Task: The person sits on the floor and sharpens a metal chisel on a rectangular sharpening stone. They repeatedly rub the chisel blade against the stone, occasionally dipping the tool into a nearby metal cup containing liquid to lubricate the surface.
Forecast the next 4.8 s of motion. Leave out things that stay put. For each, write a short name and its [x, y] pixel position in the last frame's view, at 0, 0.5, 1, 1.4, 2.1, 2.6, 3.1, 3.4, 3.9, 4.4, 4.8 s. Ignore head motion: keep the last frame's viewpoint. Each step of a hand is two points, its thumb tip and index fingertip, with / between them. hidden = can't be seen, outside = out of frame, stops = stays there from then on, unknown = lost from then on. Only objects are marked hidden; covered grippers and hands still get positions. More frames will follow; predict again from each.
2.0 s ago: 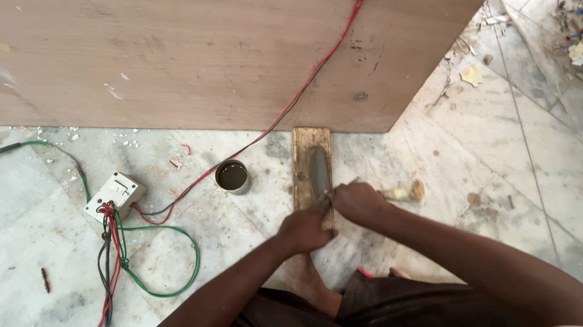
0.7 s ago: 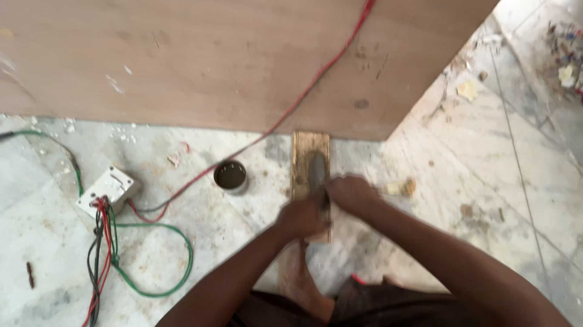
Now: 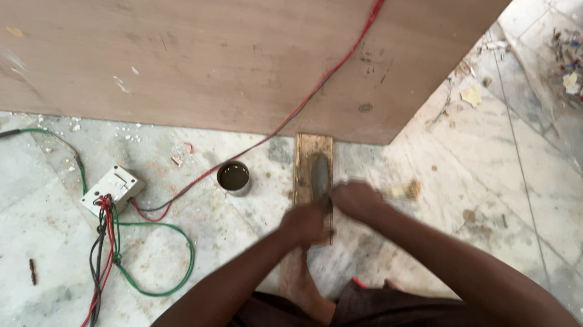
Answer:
green-handled metal chisel: [375, 193] [377, 200] [375, 171] [416, 214] [464, 258] [452, 243] [442, 236] [430, 236] [387, 240] [365, 240] [355, 238]
left hand: [333, 236]/[329, 205] [335, 240]/[329, 198] [338, 203]/[331, 179] [329, 215]/[310, 193] [341, 216]/[310, 198] [333, 206]/[307, 201] [298, 207]/[313, 211] [316, 217]/[323, 220] [303, 214]/[294, 208] [343, 212]/[351, 199] [339, 209]/[344, 201]
right hand: [337, 197]/[339, 193] [343, 200]/[344, 195] [346, 173]/[343, 172] [415, 185]/[399, 198] [488, 227]/[461, 243] [470, 210]/[448, 220] [456, 192]/[434, 205] [437, 191]/[417, 198] [380, 215]/[371, 215] [370, 213]/[353, 224] [362, 212]/[344, 224]

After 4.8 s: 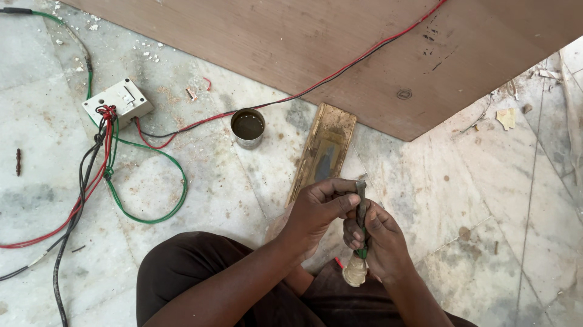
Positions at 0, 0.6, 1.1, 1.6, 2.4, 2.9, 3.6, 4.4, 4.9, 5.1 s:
left hand: [353, 198]/[360, 191] [352, 198]/[358, 190] [351, 202]/[360, 184] [352, 210]/[357, 180] [354, 212]/[358, 180] [352, 207]/[360, 178] [353, 209]/[359, 181] [365, 229]/[358, 184] [359, 212]/[356, 176] [351, 203]/[360, 179]
right hand: [375, 208]/[351, 214] [369, 211]/[350, 213] [362, 210]/[354, 212] [358, 210]/[358, 215] [359, 211]/[367, 216] [365, 210]/[361, 200] [356, 210]/[363, 205] [356, 212]/[366, 209] [359, 214]/[364, 206] [361, 213]/[360, 206]

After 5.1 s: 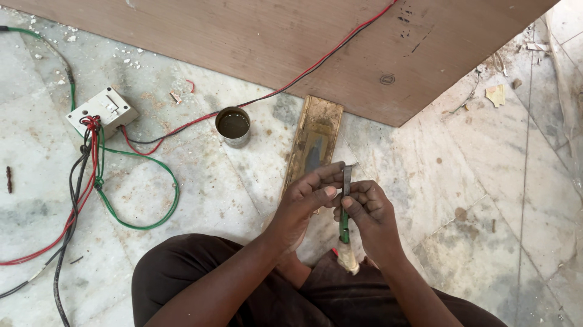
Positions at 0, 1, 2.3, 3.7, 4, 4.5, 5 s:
green-handled metal chisel: [344, 216] [362, 216] [366, 213] [280, 133] [346, 157] [356, 186] [349, 187]
left hand: [333, 190]/[342, 166] [298, 152]/[298, 156] [288, 176]/[288, 171] [164, 102]/[171, 89] [223, 105]/[229, 97] [284, 139]/[281, 135] [286, 142]/[282, 138]
right hand: [346, 199]/[345, 193] [360, 192]/[356, 189] [365, 188]/[361, 185] [253, 133]/[261, 131] [320, 150]/[327, 147] [333, 173]/[338, 171] [329, 176]/[336, 173]

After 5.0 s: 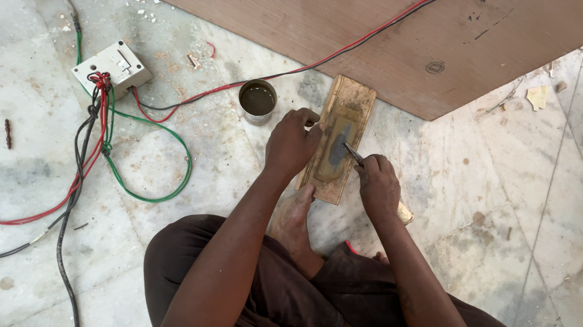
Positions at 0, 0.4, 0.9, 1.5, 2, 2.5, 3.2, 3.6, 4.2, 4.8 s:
green-handled metal chisel: [376, 181] [373, 158] [326, 122] [323, 121] [381, 157] [397, 185] [397, 183] [398, 184] [395, 184] [398, 164]
small metal cup: [258, 102] [258, 102] [266, 102] [274, 107] [263, 102] stops
left hand: [321, 127]/[315, 121] [258, 88]/[240, 68] [252, 109]/[242, 82] [259, 112]/[251, 84] [258, 96]/[228, 80] [290, 94]/[285, 83] [336, 175]/[342, 154] [323, 181]/[344, 157] [315, 191]/[335, 170] [323, 157]/[339, 146]
right hand: [356, 167]/[363, 165] [362, 144]/[369, 140] [296, 116]/[302, 112] [290, 117]/[289, 108] [353, 147]/[357, 139] [369, 170]/[371, 166] [363, 167]/[366, 162] [369, 170]/[366, 168] [362, 173]/[362, 168] [371, 156]/[370, 155]

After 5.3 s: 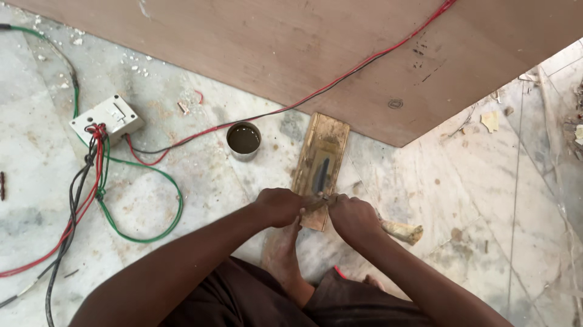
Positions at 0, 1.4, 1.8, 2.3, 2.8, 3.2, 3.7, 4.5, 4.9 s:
green-handled metal chisel: [370, 221] [371, 216] [373, 222] [375, 192] [376, 207] [375, 215] [377, 187] [377, 187] [376, 197]
left hand: [294, 210]/[316, 199] [314, 200]/[320, 193] [313, 209]/[327, 197] [320, 193]/[321, 184] [312, 211]/[324, 192] [311, 205]/[317, 194] [307, 182]/[317, 175] [309, 185]/[325, 175] [310, 196]/[310, 194]
right hand: [341, 204]/[342, 197] [342, 203]/[343, 198] [340, 212]/[341, 205] [347, 187]/[348, 187] [345, 200]/[345, 193] [344, 201]/[344, 194] [347, 182]/[348, 180] [349, 182]/[350, 180] [343, 190]/[342, 187]

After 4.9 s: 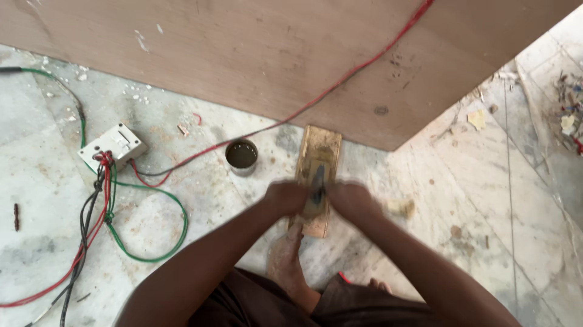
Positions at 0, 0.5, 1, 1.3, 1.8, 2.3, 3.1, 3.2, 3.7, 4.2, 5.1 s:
green-handled metal chisel: [368, 200] [369, 209] [370, 193] [368, 197] [368, 202] [369, 219] [367, 198] [366, 192] [368, 222] [369, 200] [370, 206]
left hand: [304, 204]/[305, 202] [304, 208]/[320, 197] [302, 203]/[320, 188] [300, 199]/[320, 184] [296, 212]/[304, 202] [313, 216]/[314, 209] [298, 207]/[311, 198] [297, 196]/[310, 188] [301, 221]/[316, 206] [314, 195]/[307, 193] [298, 216]/[310, 201]
right hand: [336, 196]/[335, 193] [339, 203]/[340, 199] [343, 190]/[342, 188] [342, 193]/[342, 191] [340, 202]/[341, 200] [337, 212]/[337, 207] [337, 194]/[339, 190] [338, 189]/[340, 189] [338, 212]/[338, 208] [339, 197]/[340, 195] [337, 204]/[339, 204]

